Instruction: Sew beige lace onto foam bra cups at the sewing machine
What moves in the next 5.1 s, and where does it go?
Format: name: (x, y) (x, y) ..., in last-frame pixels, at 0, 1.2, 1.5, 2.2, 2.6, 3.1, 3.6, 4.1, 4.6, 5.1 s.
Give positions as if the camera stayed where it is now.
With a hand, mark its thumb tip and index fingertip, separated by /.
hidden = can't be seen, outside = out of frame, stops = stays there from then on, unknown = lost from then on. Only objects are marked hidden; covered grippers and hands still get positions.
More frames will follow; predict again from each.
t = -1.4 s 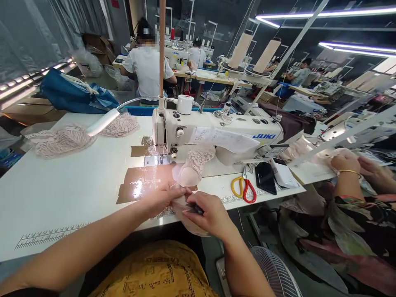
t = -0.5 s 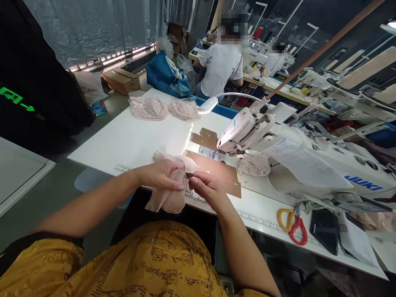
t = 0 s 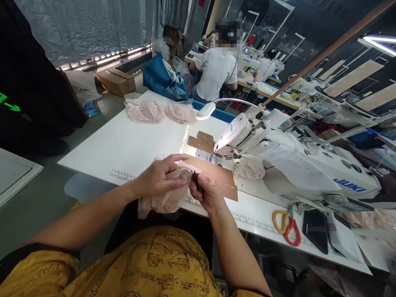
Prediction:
black thread snips: (197, 181) hidden hidden (252, 203) stops
beige lace foam bra cup: (176, 171) (168, 161) (139, 141) stops
beige lace foam bra cup: (161, 198) (257, 218) (238, 213) (196, 203) (193, 213) (193, 197) (204, 185) (203, 187) (191, 187) (191, 184)
left hand: (185, 181)/(186, 167) (176, 173)/(178, 170) (164, 164)/(169, 150) (190, 222)/(207, 201) (186, 211)/(196, 204) (192, 195)/(186, 205) (181, 182)/(198, 182) (178, 213)/(176, 216) (194, 187)/(196, 181) (201, 173)/(195, 179)
right hand: (199, 174)/(194, 186) (256, 213)/(242, 196) unknown

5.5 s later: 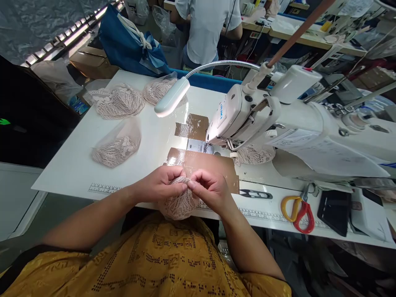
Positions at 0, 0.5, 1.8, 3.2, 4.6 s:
beige lace foam bra cup: (178, 197) (184, 195) (192, 153) (156, 155) (107, 160)
left hand: (189, 187)/(181, 188) (188, 170)/(183, 174) (202, 159)/(205, 156) (158, 136)/(162, 131) (141, 171)/(140, 153)
right hand: (188, 182)/(191, 187) (198, 176)/(199, 178) (212, 164)/(203, 159) (211, 162)/(205, 154) unknown

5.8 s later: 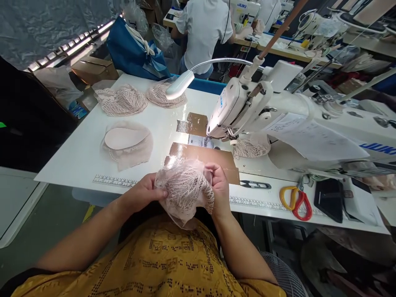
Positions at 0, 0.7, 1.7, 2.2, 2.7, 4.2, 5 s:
beige lace foam bra cup: (184, 190) (185, 183) (182, 198) (185, 198) (163, 154) (181, 148) (189, 165)
right hand: (197, 178)/(202, 174) (200, 174)/(202, 174) (185, 176)/(189, 183) (192, 171)/(195, 177) (221, 162)/(218, 162) (213, 157)/(203, 149) (215, 156)/(204, 153)

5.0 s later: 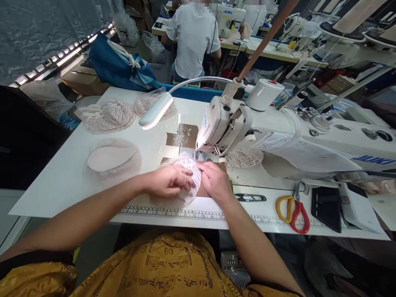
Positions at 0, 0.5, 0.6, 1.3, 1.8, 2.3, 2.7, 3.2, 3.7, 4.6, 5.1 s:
beige lace foam bra cup: (183, 177) (176, 190) (177, 190) (181, 189) (180, 186) (178, 174) (172, 172) (170, 171) (170, 171) (171, 170) (173, 159)
left hand: (179, 188)/(191, 195) (187, 169)/(182, 167) (191, 172)/(183, 165) (192, 175)/(195, 172) (189, 172)/(195, 161) (184, 165)/(194, 160) (189, 173)/(184, 177) (188, 182)/(194, 181) (189, 183)/(196, 180) (185, 173)/(194, 169) (186, 161)/(196, 158)
right hand: (206, 171)/(195, 167) (202, 174)/(194, 172) (202, 174)/(194, 173) (206, 175)/(198, 175) (205, 172)/(195, 164) (205, 170)/(196, 164) (209, 173)/(200, 170) (203, 191)/(193, 186) (206, 189)/(195, 181) (205, 184)/(196, 180) (205, 173)/(196, 169)

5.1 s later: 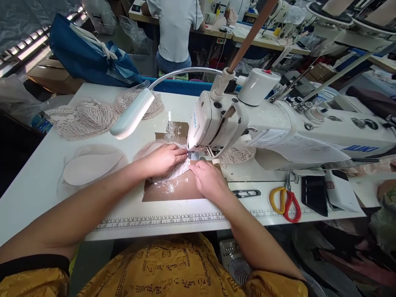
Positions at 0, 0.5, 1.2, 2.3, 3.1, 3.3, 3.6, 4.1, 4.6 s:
beige lace foam bra cup: (163, 161) (161, 153) (162, 152) (166, 173) (167, 160) (168, 158) (167, 157) stops
left hand: (178, 162)/(188, 158) (179, 163)/(189, 162) (177, 157)/(183, 152) (184, 169)/(190, 162) (183, 165)/(189, 162) (184, 165)/(190, 161) (184, 164)/(189, 159) (182, 173)/(187, 169) (184, 171)/(189, 163)
right hand: (199, 173)/(189, 170) (197, 170)/(187, 161) stops

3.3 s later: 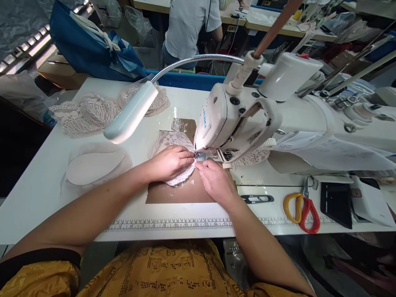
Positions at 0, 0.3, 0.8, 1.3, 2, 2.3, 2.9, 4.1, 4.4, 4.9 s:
beige lace foam bra cup: (173, 158) (172, 157) (172, 155) (172, 154) (171, 153) (170, 153) (168, 151) (167, 152) (168, 151) (165, 150)
left hand: (189, 166)/(196, 162) (190, 165)/(195, 159) (188, 175)/(193, 170) (189, 172)/(195, 163) (190, 174)/(196, 164) (192, 171)/(195, 161) (190, 168)/(191, 169) (188, 178)/(189, 172) (190, 177)/(194, 172) (190, 166)/(195, 162)
right hand: (202, 170)/(194, 164) (203, 170)/(194, 162) (200, 173)/(192, 165) (204, 172)/(194, 164) (203, 175)/(193, 172) (203, 170)/(195, 164) (200, 169)/(193, 161) (199, 175)/(191, 171) (200, 176)/(192, 172) (202, 171)/(193, 162)

